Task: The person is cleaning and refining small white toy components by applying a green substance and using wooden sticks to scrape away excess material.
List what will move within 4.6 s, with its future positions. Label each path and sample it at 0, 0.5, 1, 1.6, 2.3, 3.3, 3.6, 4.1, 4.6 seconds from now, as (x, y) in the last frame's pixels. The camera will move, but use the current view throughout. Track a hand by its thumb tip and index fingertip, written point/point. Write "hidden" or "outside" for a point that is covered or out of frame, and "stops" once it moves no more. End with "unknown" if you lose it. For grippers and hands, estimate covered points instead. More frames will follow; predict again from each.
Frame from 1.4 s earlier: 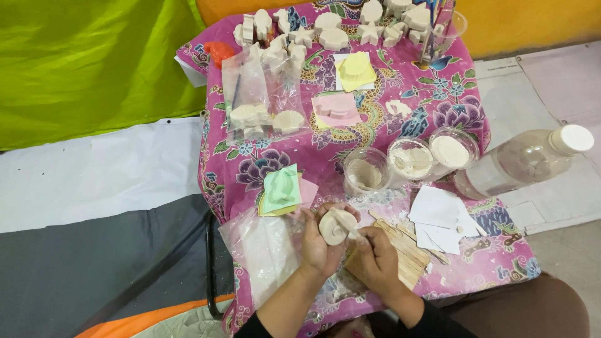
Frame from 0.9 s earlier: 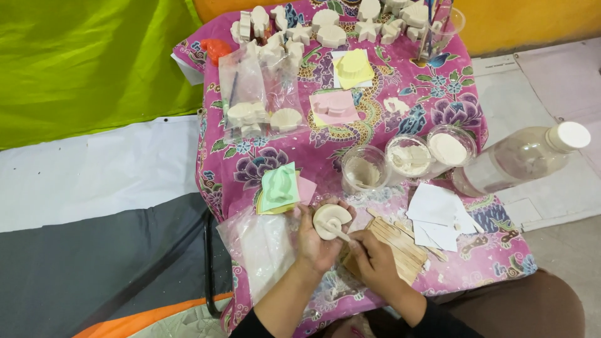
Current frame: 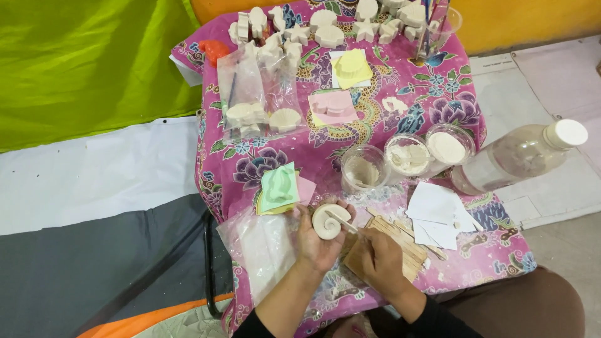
white spiral shell plaster toy: (330, 222) (329, 220) (338, 230) (333, 223) (330, 221) (338, 222) (357, 232) (343, 226) (331, 218)
wooden craft stick: (347, 225) (353, 228) (361, 225) (354, 233) (348, 231) (374, 215) (379, 212) (372, 208) (346, 239)
left hand: (296, 204)/(330, 202) (298, 201)/(331, 201) (310, 198)/(349, 213) (300, 200)/(335, 203) (296, 203)/(332, 199) (346, 239)/(342, 202) (375, 253)/(356, 212) (325, 206)/(347, 201) (305, 201)/(329, 196)
right hand: (364, 244)/(362, 231) (376, 249)/(369, 232) (388, 220)/(380, 223) (376, 250)/(371, 240) (352, 239)/(348, 230) (375, 235)/(370, 227) (361, 243)/(368, 221) (360, 234)/(368, 209) (354, 253)/(345, 238)

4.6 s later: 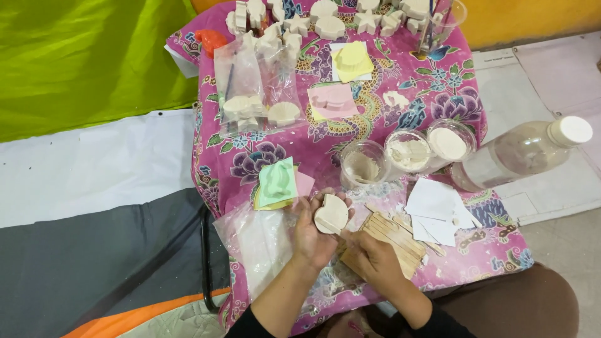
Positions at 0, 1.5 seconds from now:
wooden craft stick: (346, 235) (340, 223)

